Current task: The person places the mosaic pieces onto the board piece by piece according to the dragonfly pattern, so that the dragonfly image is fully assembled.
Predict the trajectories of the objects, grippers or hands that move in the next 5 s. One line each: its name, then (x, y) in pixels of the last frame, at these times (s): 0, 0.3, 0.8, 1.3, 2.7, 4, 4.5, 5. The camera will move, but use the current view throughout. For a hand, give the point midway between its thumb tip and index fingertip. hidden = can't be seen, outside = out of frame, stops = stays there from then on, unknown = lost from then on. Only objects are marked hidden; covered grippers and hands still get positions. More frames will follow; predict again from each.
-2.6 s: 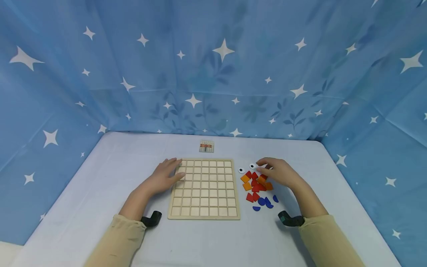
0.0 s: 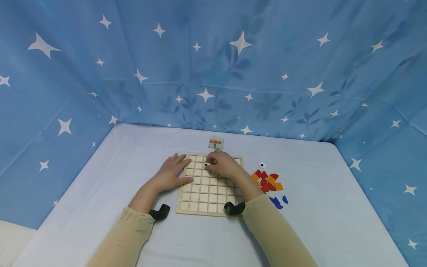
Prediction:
white eye tile: (262, 165) (262, 165) (262, 165) hidden (257, 162) (215, 165) stops
right hand: (208, 167) (208, 167) (211, 165) (251, 155) (261, 164) (218, 167) stops

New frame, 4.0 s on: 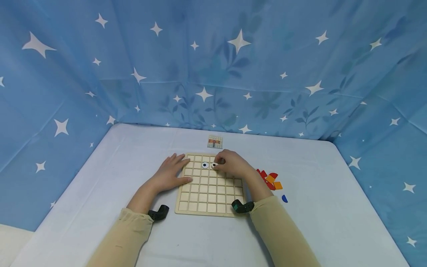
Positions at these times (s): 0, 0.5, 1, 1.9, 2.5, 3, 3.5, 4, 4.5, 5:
red quarter-circle tile: (257, 172) (257, 172) (257, 172) (257, 172) (257, 172) (257, 172) (258, 170) (253, 165) (230, 165) (215, 171)
right hand: (217, 166) (216, 166) (216, 167) (257, 161) (261, 172) (260, 172) (260, 172) (255, 168) (232, 167) (216, 173)

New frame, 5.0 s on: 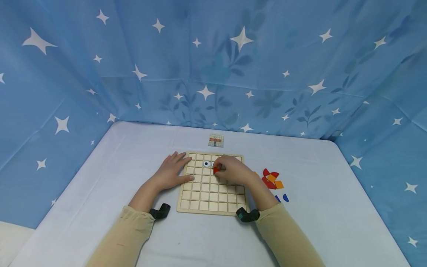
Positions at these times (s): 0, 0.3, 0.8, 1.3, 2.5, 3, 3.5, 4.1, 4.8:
red quarter-circle tile: (266, 172) (266, 172) (266, 172) hidden (264, 170) (260, 166) (232, 165) (209, 170) (207, 171)
right hand: (218, 172) (216, 172) (215, 172) (232, 163) (268, 172) (264, 170) (238, 167) (212, 172) (211, 172)

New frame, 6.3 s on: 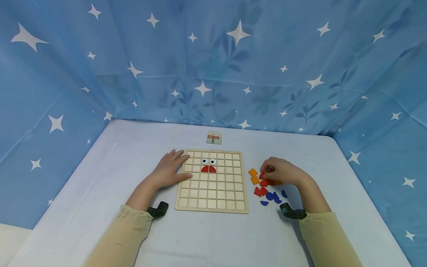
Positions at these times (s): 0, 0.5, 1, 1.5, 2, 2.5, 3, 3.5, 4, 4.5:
red quarter-circle tile: (262, 176) (262, 173) (262, 171) (251, 167) (221, 169) (213, 174) stops
right hand: (266, 175) (265, 173) (264, 173) (254, 169) (224, 172) (216, 178) (217, 179) (216, 177) (215, 174) (221, 172)

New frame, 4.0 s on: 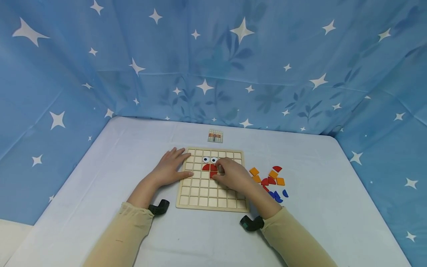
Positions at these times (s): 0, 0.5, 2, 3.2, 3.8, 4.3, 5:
red quarter-circle tile: (265, 182) hidden (263, 177) (239, 169) (207, 173) stops
right hand: (217, 173) (222, 171) (266, 179) (244, 172) (211, 175) stops

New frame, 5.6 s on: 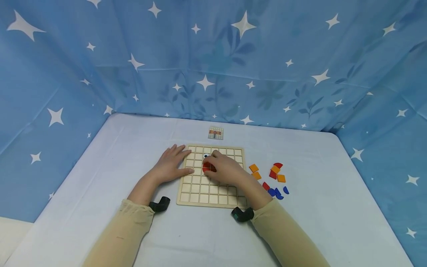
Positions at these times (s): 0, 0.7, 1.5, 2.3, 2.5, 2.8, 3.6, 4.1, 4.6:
orange square tile: (254, 168) (254, 168) (253, 167) (227, 158) (218, 159) (207, 161) (198, 163) stops
right hand: (207, 169) (251, 162) (257, 168) (231, 160) (222, 161) (210, 163) (201, 165) (201, 164) (221, 159)

